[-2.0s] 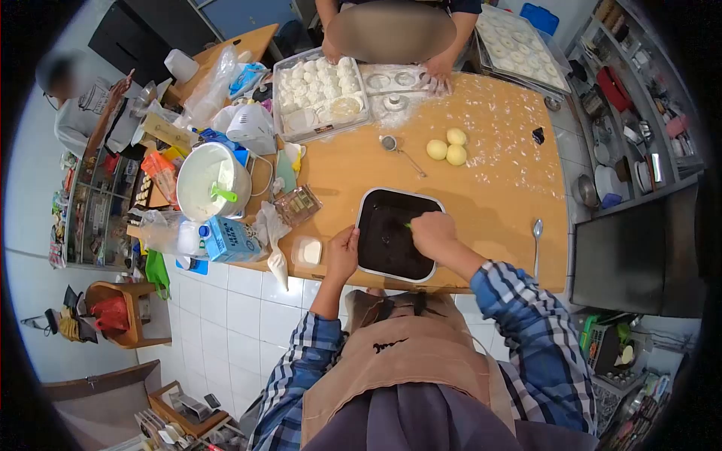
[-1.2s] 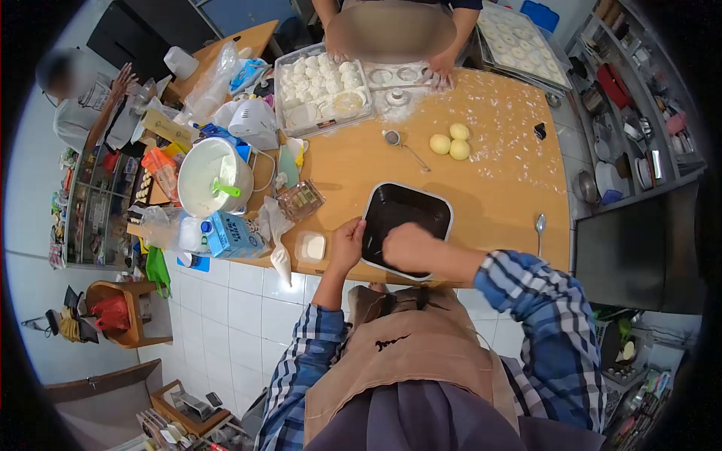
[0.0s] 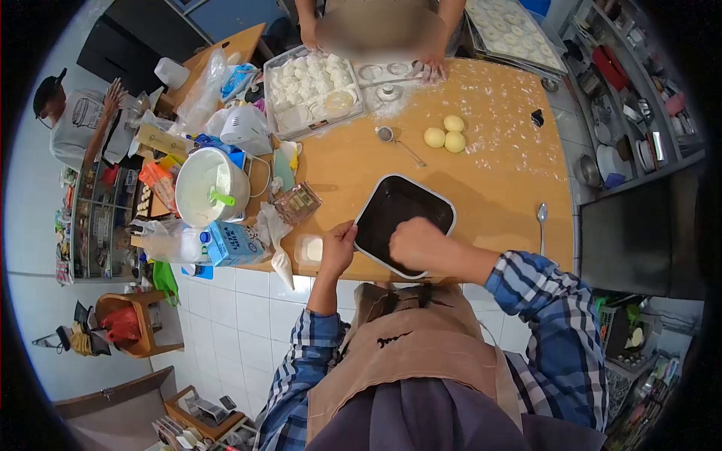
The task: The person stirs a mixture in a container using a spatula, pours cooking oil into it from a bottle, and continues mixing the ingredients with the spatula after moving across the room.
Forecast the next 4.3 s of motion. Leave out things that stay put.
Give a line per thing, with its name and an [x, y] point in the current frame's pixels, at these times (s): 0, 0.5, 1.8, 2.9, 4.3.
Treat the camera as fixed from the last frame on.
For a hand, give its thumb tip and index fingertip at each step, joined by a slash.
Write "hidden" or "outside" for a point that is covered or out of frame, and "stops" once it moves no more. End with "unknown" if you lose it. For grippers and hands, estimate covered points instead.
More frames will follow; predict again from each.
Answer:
green-handled spatula: hidden [411, 225] [386, 228] hidden hidden
left hand: [355, 226]/[361, 223] [354, 216]/[357, 217] [356, 230]/[359, 225] [356, 215]/[359, 205] [355, 238]/[355, 228]
right hand: [404, 255]/[405, 250] [426, 235]/[428, 233] [398, 238]/[399, 236] [386, 240]/[387, 236] [395, 251]/[396, 247]

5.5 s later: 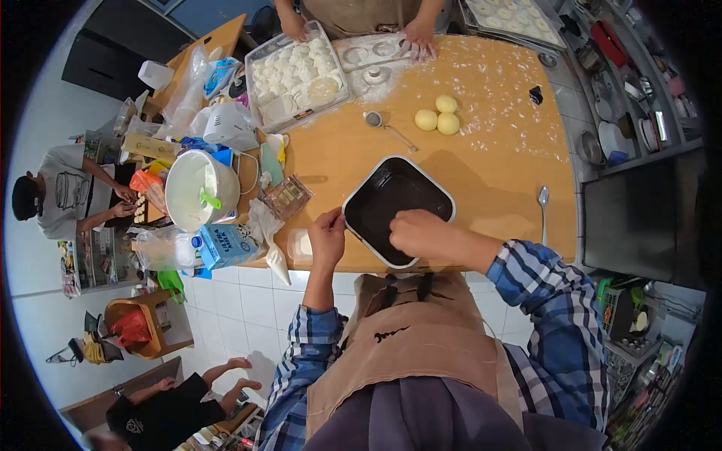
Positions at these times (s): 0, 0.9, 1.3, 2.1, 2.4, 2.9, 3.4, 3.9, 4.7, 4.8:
green-handled spatula: hidden hidden hidden [391, 209] [403, 195] [406, 223] [416, 197] [404, 211] [398, 230] [415, 226]
left hand: [340, 216]/[340, 209] [346, 201]/[342, 192] [363, 239]/[358, 230] [356, 236]/[354, 227] [352, 222]/[352, 211] [350, 209]/[349, 201] [351, 200]/[352, 192] [371, 234]/[368, 242] [354, 219]/[350, 225] [354, 221]/[351, 224]
right hand: [398, 242]/[400, 238] [404, 228]/[405, 224] [408, 235]/[408, 231] [405, 216]/[408, 216] [418, 202]/[420, 201] [425, 226]/[425, 224] [431, 208]/[433, 207] [424, 225]/[427, 225] [416, 231]/[420, 229] [423, 226]/[427, 224]

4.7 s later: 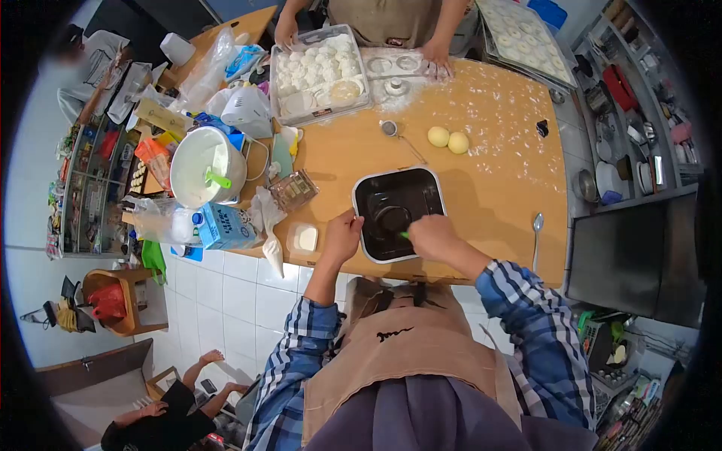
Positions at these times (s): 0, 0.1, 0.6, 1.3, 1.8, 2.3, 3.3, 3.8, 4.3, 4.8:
square white-rimmed container of chocolate mixture: [399, 214] [402, 223] [402, 231] [403, 230] [397, 232] stops
green-handled spatula: [403, 235] [419, 233] [405, 204] [406, 212] [406, 218] [400, 223] [389, 231] [391, 225] [404, 239] [402, 221]
left hand: [362, 218]/[357, 223] [362, 220]/[358, 223] [366, 216]/[366, 211] [366, 216]/[367, 208] [364, 208]/[361, 197] [352, 230]/[352, 224] [350, 236]/[350, 227] [349, 230]/[348, 220] [349, 224]/[348, 218] [351, 214]/[353, 205]
right hand: [420, 238]/[423, 237] [427, 233]/[431, 232] [418, 215]/[419, 215] [400, 258]/[401, 253] [419, 232]/[419, 229] [401, 242]/[402, 239] [401, 233]/[404, 235] [407, 235]/[407, 235] [418, 243]/[419, 243] [410, 234]/[412, 235]

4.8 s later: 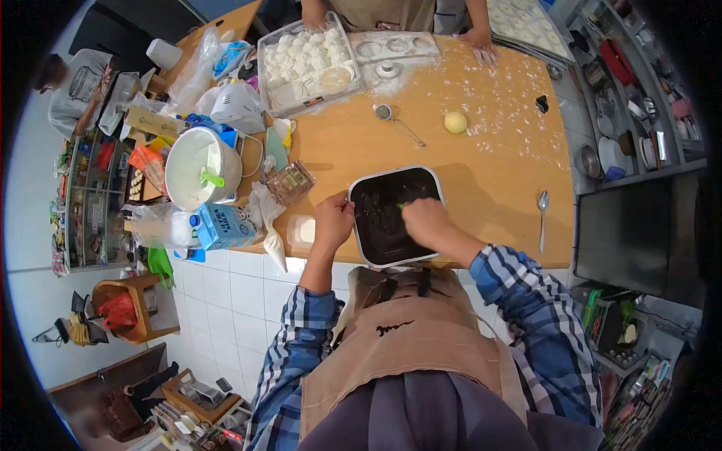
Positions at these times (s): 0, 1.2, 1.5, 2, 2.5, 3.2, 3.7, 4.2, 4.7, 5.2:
green-handled spatula: [402, 206] [401, 232] [395, 225] [417, 219] [407, 211] [402, 204] [392, 229] [408, 211] [405, 202] [395, 228]
left hand: [349, 203]/[351, 193] [350, 199]/[351, 188] [350, 199]/[353, 188] [350, 199]/[352, 188] [354, 185]/[351, 172] [351, 221]/[348, 211] [351, 206]/[353, 194] stops
right hand: [411, 219]/[413, 220] [419, 235]/[420, 234] [411, 235]/[414, 234] [430, 229]/[433, 228] [420, 226]/[423, 228] [415, 221]/[419, 222] [411, 239]/[416, 239] [425, 214]/[425, 214] [421, 207]/[422, 207] [412, 228]/[417, 228]

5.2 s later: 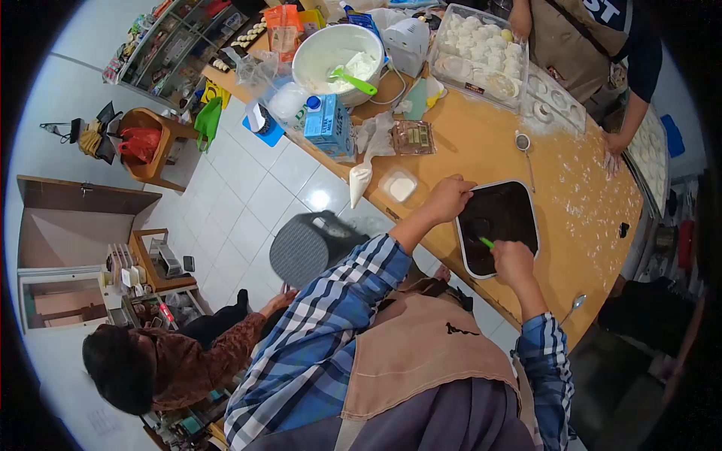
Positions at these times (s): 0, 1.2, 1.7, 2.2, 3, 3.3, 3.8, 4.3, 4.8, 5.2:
square white-rimmed container of chocolate mixture: [496, 229] [495, 226] [498, 222] [495, 219] [495, 220] [495, 219] [502, 219] [502, 200] [511, 204] [512, 206]
green-handled spatula: [486, 241] [506, 251] [523, 236] [486, 242] [494, 238] [496, 220] [495, 241] [520, 205] [512, 236] [518, 240]
left hand: [469, 195]/[474, 186] [459, 211]/[455, 211] [465, 188]/[461, 194] [465, 182]/[460, 187] [465, 182]/[460, 187] [466, 181]/[461, 187] [473, 182]/[467, 188] [475, 179]/[466, 181] [484, 181]/[482, 182] [485, 185]/[491, 178]
right hand: [500, 251]/[501, 254] [518, 259]/[518, 261] [530, 251]/[529, 252] [495, 254]/[497, 257] [508, 248]/[508, 251] [505, 240]/[505, 241] [507, 254]/[506, 255] [524, 227]/[525, 226] [517, 251]/[520, 247] [527, 258]/[527, 253]

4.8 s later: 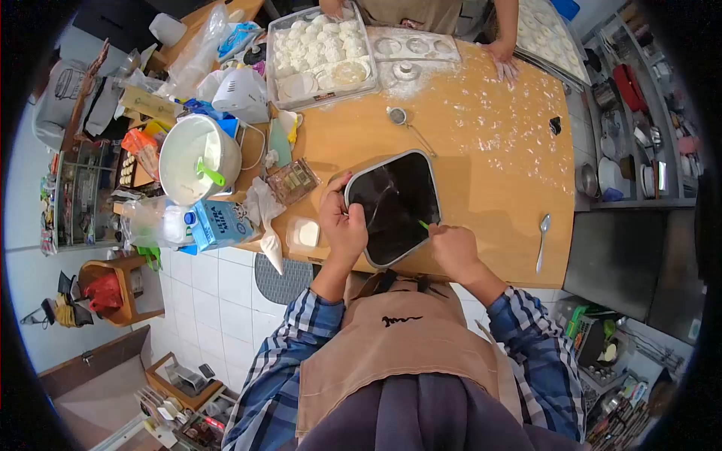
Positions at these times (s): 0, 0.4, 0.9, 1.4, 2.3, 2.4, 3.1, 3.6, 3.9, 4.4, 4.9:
green-handled spatula: [423, 224] [431, 225] [423, 231] [423, 232] [410, 210] [399, 206] [398, 197] [394, 228] [384, 221] [414, 209] [400, 210]
left hand: [352, 204]/[350, 208] [357, 205]/[358, 196] [354, 211]/[358, 202] [352, 214]/[354, 212] [338, 211]/[339, 194] [340, 212]/[341, 196] [341, 213]/[344, 199] [344, 217]/[346, 205] stops
right hand: [436, 236]/[438, 229] [448, 237]/[448, 231] [439, 244]/[444, 245] [431, 245]/[435, 247] [421, 228]/[423, 231] [410, 222]/[413, 224] [409, 215]/[411, 213] [407, 234]/[410, 237] [397, 232]/[400, 233] [424, 220]/[426, 220] [413, 226]/[415, 228]

